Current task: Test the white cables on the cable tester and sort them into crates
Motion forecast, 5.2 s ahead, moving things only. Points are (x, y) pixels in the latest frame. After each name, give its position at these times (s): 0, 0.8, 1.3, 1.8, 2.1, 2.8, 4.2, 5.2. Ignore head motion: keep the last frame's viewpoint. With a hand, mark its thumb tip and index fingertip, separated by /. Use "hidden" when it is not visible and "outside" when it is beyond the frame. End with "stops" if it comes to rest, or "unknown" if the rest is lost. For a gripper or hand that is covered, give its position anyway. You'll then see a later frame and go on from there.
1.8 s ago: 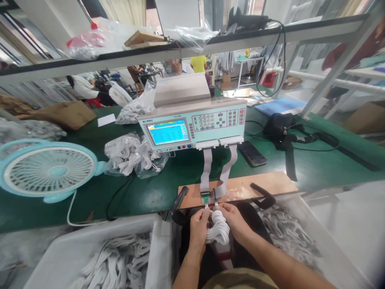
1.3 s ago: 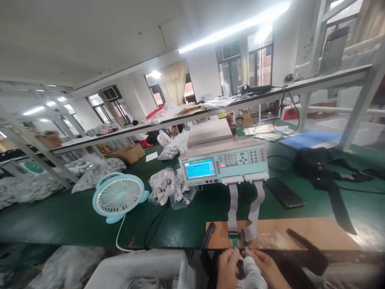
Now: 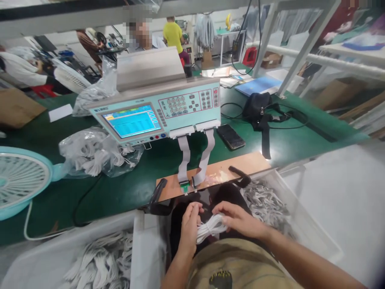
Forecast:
coiled white cable: (211, 228) (220, 237) (205, 239) (202, 246) (202, 241) (204, 231) (196, 206) (195, 206)
left hand: (199, 204)/(202, 206) (213, 258)/(217, 253) (200, 225)/(202, 228) (205, 223)/(203, 230) (203, 220)/(202, 227) (198, 213)/(200, 218) (187, 197)/(192, 202) (144, 277)/(137, 278)
right hand: (219, 221)/(213, 216) (218, 225)/(214, 227) (210, 230)/(209, 229) (210, 248)/(213, 247) (209, 238)/(209, 239) (206, 212)/(206, 214) (193, 195)/(196, 200) unknown

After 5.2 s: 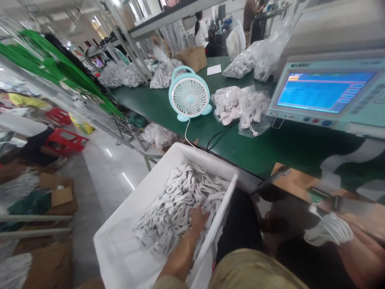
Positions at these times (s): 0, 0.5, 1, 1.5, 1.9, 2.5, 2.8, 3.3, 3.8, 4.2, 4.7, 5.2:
coiled white cable: (331, 231) (329, 230) (335, 233) (347, 279) hidden hidden hidden hidden hidden hidden hidden hidden
coiled white cable: hidden hidden (268, 227) (323, 250) (348, 288) (310, 283) (302, 259) (324, 240) (332, 238) (330, 235) (331, 233) (327, 233)
coiled white cable: hidden hidden (249, 225) (305, 250) (322, 275) (315, 260) (311, 253) (306, 242) (304, 233) (302, 230) (311, 234) (307, 232)

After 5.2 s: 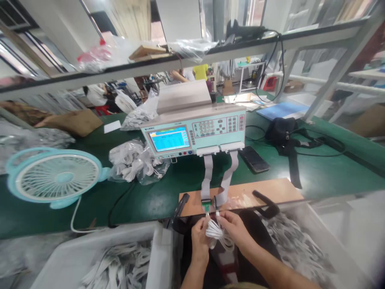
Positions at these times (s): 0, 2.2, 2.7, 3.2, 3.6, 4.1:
coiled white cable: (211, 242) hidden hidden (223, 234) (219, 237) (218, 239)

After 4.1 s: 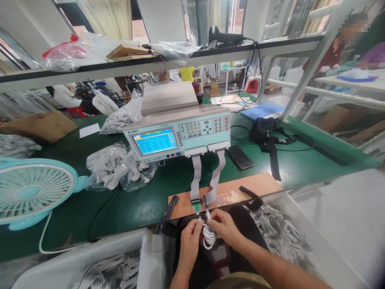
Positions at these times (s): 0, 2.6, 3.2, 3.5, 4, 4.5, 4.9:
coiled white cable: (208, 236) (207, 234) (212, 256) (258, 233) hidden hidden hidden
coiled white cable: hidden (143, 269) (193, 261) (204, 263) (222, 266) (226, 271) (227, 266)
coiled white cable: hidden outside (184, 279) (200, 278) (211, 252) (213, 256) (215, 264)
left hand: (203, 221)/(206, 226) (133, 287)/(142, 242) (197, 261)/(204, 223) (205, 252)/(207, 225) (220, 255)/(212, 227) (220, 263)/(215, 232) (224, 270)/(221, 261)
right hand: (207, 221)/(212, 224) (202, 216)/(208, 224) (208, 226)/(213, 235) (249, 226)/(253, 230) (221, 241)/(221, 244) stops

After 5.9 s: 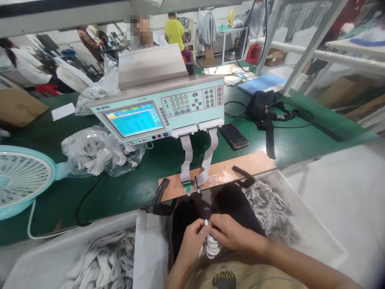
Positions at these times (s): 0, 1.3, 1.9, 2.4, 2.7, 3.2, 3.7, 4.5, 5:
coiled white cable: (211, 243) (205, 214) (201, 209) (200, 209) (199, 209) (199, 207) (212, 226) hidden hidden
coiled white cable: (202, 250) (195, 227) (183, 227) (189, 219) (191, 222) (196, 226) (201, 230) hidden hidden
left hand: (210, 225)/(210, 233) (192, 203)/(198, 207) (188, 204)/(192, 209) (191, 199)/(192, 207) (191, 198)/(195, 205) (192, 194)/(194, 200) (203, 204)/(206, 211) unknown
right hand: (210, 230)/(215, 235) (200, 197)/(203, 204) (196, 194)/(198, 200) (196, 195)/(196, 200) (196, 194)/(196, 200) (196, 197)/(197, 202) (206, 206)/(211, 212) unknown

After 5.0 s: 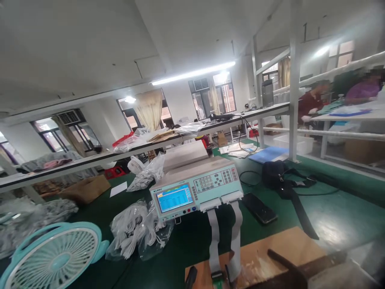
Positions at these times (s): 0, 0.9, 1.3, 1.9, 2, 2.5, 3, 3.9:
left hand: (209, 243)/(208, 238) outside outside outside outside outside outside outside

